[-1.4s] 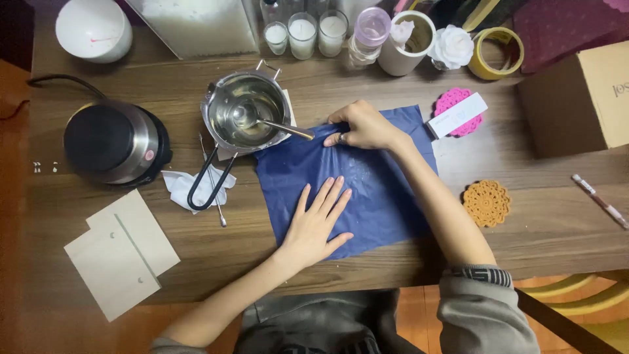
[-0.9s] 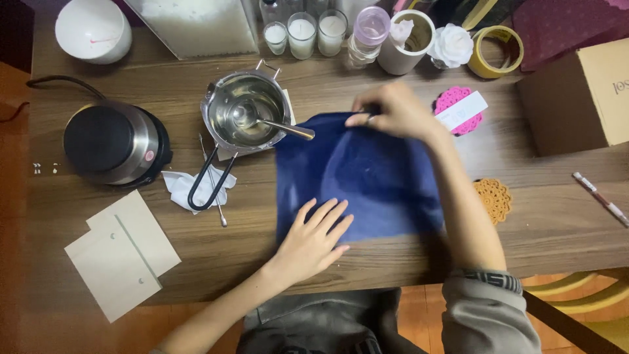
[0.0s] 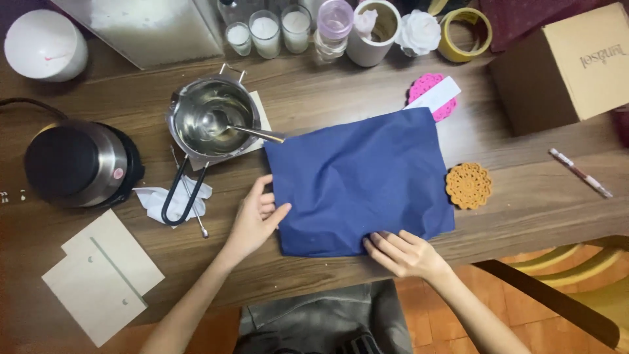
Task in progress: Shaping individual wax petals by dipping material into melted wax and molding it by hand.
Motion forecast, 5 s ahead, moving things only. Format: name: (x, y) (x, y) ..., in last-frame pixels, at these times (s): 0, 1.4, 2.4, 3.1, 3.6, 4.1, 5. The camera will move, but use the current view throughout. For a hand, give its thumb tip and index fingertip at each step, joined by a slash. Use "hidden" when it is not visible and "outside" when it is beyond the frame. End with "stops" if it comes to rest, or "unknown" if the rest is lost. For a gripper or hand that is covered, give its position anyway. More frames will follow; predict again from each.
blue plastic sheet: (359, 185) (331, 169) (326, 176) (306, 191) (310, 194) (396, 117) (337, 159)
left hand: (288, 209)/(278, 177) (328, 216)/(315, 168) (315, 206)/(295, 156) (313, 221)/(303, 176) (316, 258)/(327, 234) (323, 246)/(336, 225) (260, 211)/(258, 187)
right hand: (372, 249)/(369, 244) (336, 209)/(335, 156) (317, 207)/(325, 144) (308, 219)/(301, 164) (305, 142)/(310, 131) (439, 112)/(473, 128) (366, 209)/(365, 213)

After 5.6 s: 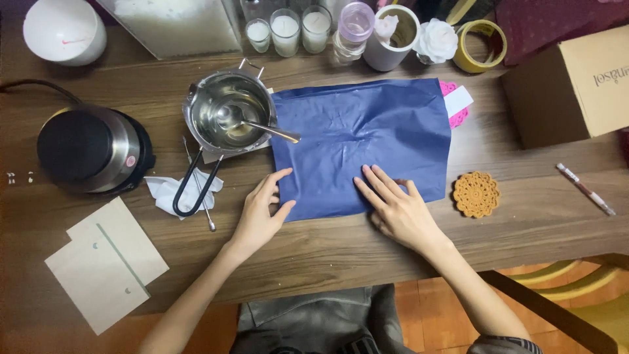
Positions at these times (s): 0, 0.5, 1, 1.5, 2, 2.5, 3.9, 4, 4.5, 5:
metal spoon: (257, 126) (257, 126) (257, 126) (260, 125) (251, 98) (252, 94) (255, 90) (256, 91) (256, 105) (257, 94)
left hand: (290, 203)/(289, 170) (324, 213)/(314, 172) (324, 211)/(319, 172) (328, 210)/(327, 189) (330, 222)/(334, 184) (329, 222)/(331, 182) (330, 220)/(332, 182) (326, 215)/(333, 184) (327, 220)/(336, 188) (326, 220)/(336, 187)
right hand: (377, 209)/(356, 180) (337, 194)/(333, 147) (325, 186)/(322, 141) (285, 152)/(287, 118) (266, 90)/(257, 71) (284, 81)/(272, 84) (282, 74)/(271, 79) (286, 75)/(274, 81) (282, 88)/(273, 92) (289, 81)/(275, 82)

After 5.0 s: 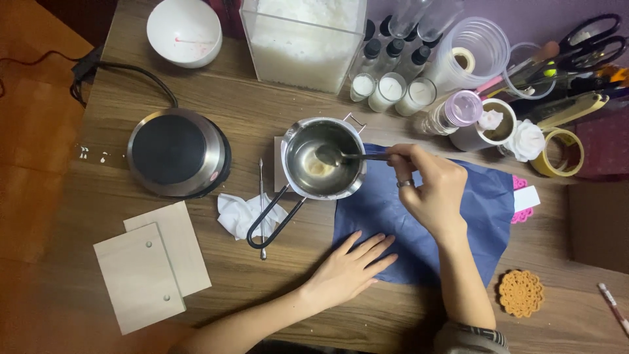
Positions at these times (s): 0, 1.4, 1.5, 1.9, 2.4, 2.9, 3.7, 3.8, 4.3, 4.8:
metal spoon: (364, 156) (362, 171) (363, 165) (362, 166) (367, 166) (341, 160) (360, 169) (355, 168) (355, 154) (348, 159)
left hand: (375, 282)/(396, 254) (369, 250)/(367, 211) (373, 261)/(379, 222) (369, 282)/(383, 237) (368, 280)/(381, 238) (365, 279)/(379, 239) (364, 278)/(380, 237) (364, 278)/(380, 237) (364, 279)/(379, 240) (367, 280)/(379, 242)
right hand: (403, 157)/(391, 156) (385, 170)/(381, 169) (388, 168)/(384, 165) (388, 164)/(381, 164) (393, 166)/(389, 164) (367, 164)/(359, 158) (378, 159)/(378, 159) (374, 158)/(373, 160) (377, 152)/(370, 149) (389, 158)/(378, 158)

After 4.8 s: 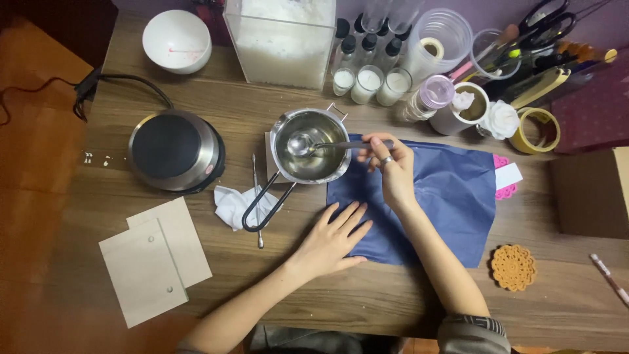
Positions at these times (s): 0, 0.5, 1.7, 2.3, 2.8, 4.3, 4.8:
metal spoon: (337, 145) (347, 149) (378, 159) (435, 224) stops
left hand: (364, 259)/(372, 221) (365, 257)/(364, 237) (345, 247)/(367, 233) (327, 247)/(359, 221) (331, 231)/(353, 223) (336, 231)/(359, 223) (331, 237)/(359, 223)
right hand: (373, 139)/(364, 140) (386, 143)/(374, 144) (425, 153)/(412, 153) (481, 221)/(467, 219) (473, 226)/(459, 225) stops

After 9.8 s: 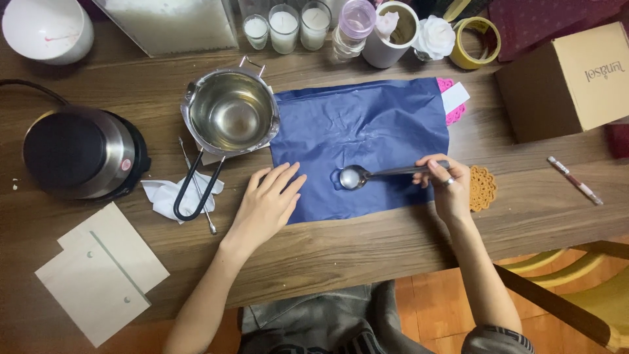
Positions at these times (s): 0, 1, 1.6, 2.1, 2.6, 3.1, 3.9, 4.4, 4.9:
metal spoon: (391, 172) (390, 168) (391, 168) (391, 168) (390, 168) (390, 167) (390, 167) (393, 166) (382, 138)
left hand: (297, 194)/(305, 179) (310, 227)/(318, 191) (314, 226)/(322, 196) (302, 196)/(307, 193) (301, 194)/(307, 192) (302, 193)/(306, 192) (302, 193)/(307, 192) (303, 194)/(307, 192) (304, 198)/(307, 195)
right hand: (432, 160)/(419, 163) (432, 156)/(421, 158) (436, 158)/(423, 160) (434, 160)/(421, 162) (433, 160)/(421, 162) (434, 160)/(421, 161) (437, 158)/(424, 160) (439, 154)/(427, 155) (438, 118)/(422, 121)

